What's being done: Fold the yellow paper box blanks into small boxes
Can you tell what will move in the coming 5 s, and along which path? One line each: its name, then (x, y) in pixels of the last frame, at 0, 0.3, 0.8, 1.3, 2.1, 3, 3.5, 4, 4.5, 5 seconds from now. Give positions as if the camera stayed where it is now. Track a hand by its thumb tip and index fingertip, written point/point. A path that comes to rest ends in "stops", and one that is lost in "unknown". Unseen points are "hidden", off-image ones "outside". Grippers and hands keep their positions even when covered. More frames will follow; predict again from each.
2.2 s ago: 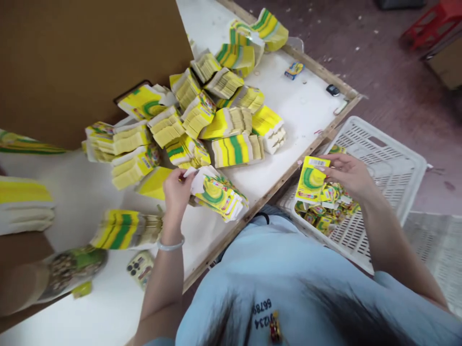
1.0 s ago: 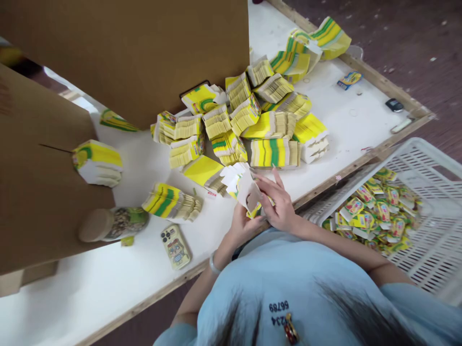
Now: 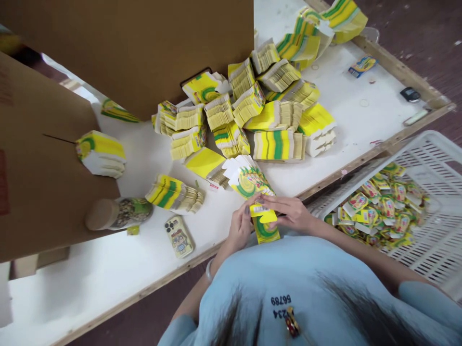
yellow paper box blank: (265, 221) (265, 218) (296, 209) hidden hidden hidden hidden hidden hidden hidden
yellow paper box blank: (249, 181) (249, 181) (249, 181) (247, 174) (256, 188) (266, 221) (268, 220) hidden hidden hidden
left hand: (251, 209)/(260, 195) (256, 207)/(259, 191) (240, 174)/(228, 160) (229, 162)/(232, 152) unknown
right hand: (269, 222)/(259, 204) (265, 218)/(254, 198) (307, 197)/(296, 189) (276, 177)/(282, 153) (266, 189)/(255, 181) (270, 216)/(262, 201) (269, 220)/(259, 205) unknown

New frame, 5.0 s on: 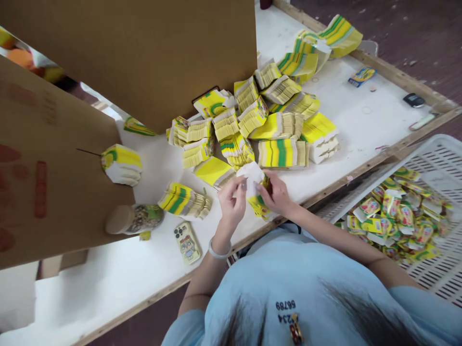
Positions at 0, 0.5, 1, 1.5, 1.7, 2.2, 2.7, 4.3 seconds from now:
yellow paper box blank: (256, 187) (257, 193) (266, 212) (275, 228) (274, 226) (276, 225) (277, 225) hidden
yellow paper box blank: hidden hidden hidden (258, 187) (258, 187) (258, 187) (258, 187) (239, 183)
left hand: (247, 185)/(249, 181) (266, 210)/(263, 190) (261, 214)/(246, 195) (257, 220)/(268, 201) (265, 216)/(270, 208) (267, 214)/(264, 203) (268, 214)/(269, 205) (229, 173)/(219, 177)
right hand: (256, 187)/(254, 174) (260, 190)/(249, 179) (269, 208)/(272, 190) (277, 224)/(272, 203) (276, 226)/(268, 209) (278, 229)/(268, 210) (279, 227)/(267, 207) (238, 187)/(238, 171)

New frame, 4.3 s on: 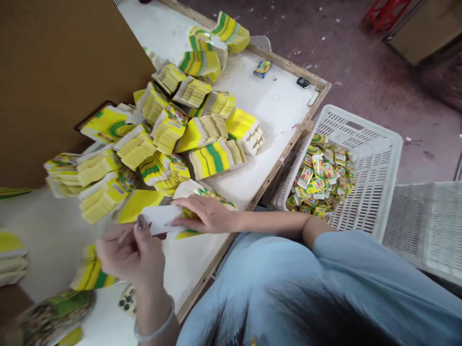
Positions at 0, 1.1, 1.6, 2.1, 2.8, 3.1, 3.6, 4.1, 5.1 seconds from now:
yellow paper box blank: (170, 220) (217, 231) (217, 230) (219, 234) (215, 234) (219, 239) (222, 241) (228, 250) (316, 187)
yellow paper box blank: hidden hidden hidden hidden hidden hidden hidden (192, 219) (205, 213)
left hand: (146, 218)/(136, 227) (206, 235)/(212, 219) (213, 233)/(208, 217) (211, 238)/(218, 227) (211, 239)/(216, 230) (209, 244)/(198, 225) (213, 248)/(207, 226) (204, 249)/(218, 228) (187, 199)/(170, 196)
right hand: (172, 225)/(167, 205) (217, 227)/(221, 205) (217, 223)/(224, 203) (222, 226)/(228, 208) (215, 231)/(211, 215) (220, 236)/(224, 211) (222, 236)/(221, 217) (232, 255)/(223, 238) (309, 177)/(310, 160)

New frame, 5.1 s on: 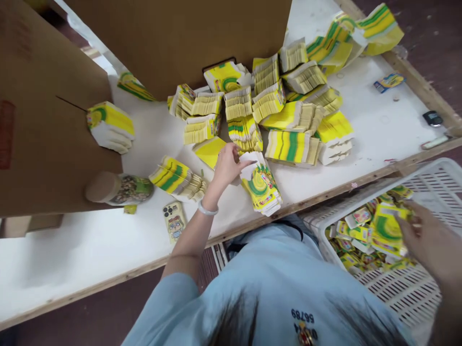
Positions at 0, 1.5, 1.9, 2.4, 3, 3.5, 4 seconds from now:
yellow paper box blank: (258, 181) (279, 205) (282, 245) (283, 247) (346, 225) hidden hidden
yellow paper box blank: hidden hidden (261, 185) (261, 185) (261, 182) (265, 185) (302, 209)
left hand: (250, 161)/(240, 150) (276, 211)/(271, 190) (277, 239)/(282, 226) (278, 233)/(285, 217) (259, 173)/(251, 161) (253, 167)/(258, 159) (301, 245)/(283, 190)

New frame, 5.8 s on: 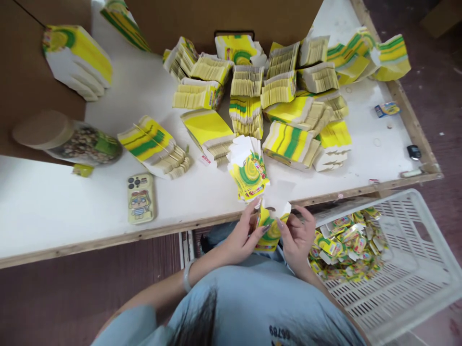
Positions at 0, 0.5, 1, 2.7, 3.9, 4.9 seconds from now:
yellow paper box blank: (271, 226) (265, 248) (267, 246) hidden hidden hidden
yellow paper box blank: (249, 168) (249, 168) (249, 168) (299, 201) (264, 248) (354, 234)
right hand: (279, 224)/(294, 205) (275, 240)/(274, 221) (271, 244)/(267, 222) unknown

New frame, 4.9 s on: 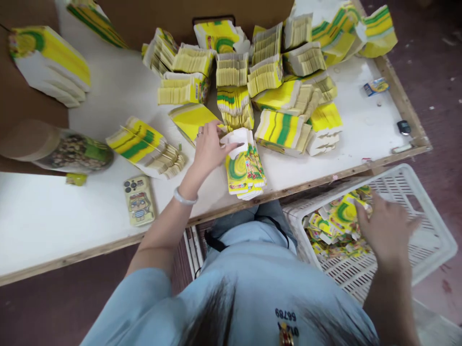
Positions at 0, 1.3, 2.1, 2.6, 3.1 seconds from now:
yellow paper box blank: (238, 162) (278, 183) (262, 227) (262, 228) (345, 218)
left hand: (241, 145)/(227, 127) (275, 210)/(272, 172) (250, 209)/(257, 194) (259, 214)/(266, 196) (242, 146)/(226, 134)
right hand: (353, 201)/(362, 190) (282, 187)/(276, 173) (274, 216)/(272, 203) (265, 227)/(259, 208) (347, 209)/(344, 200)

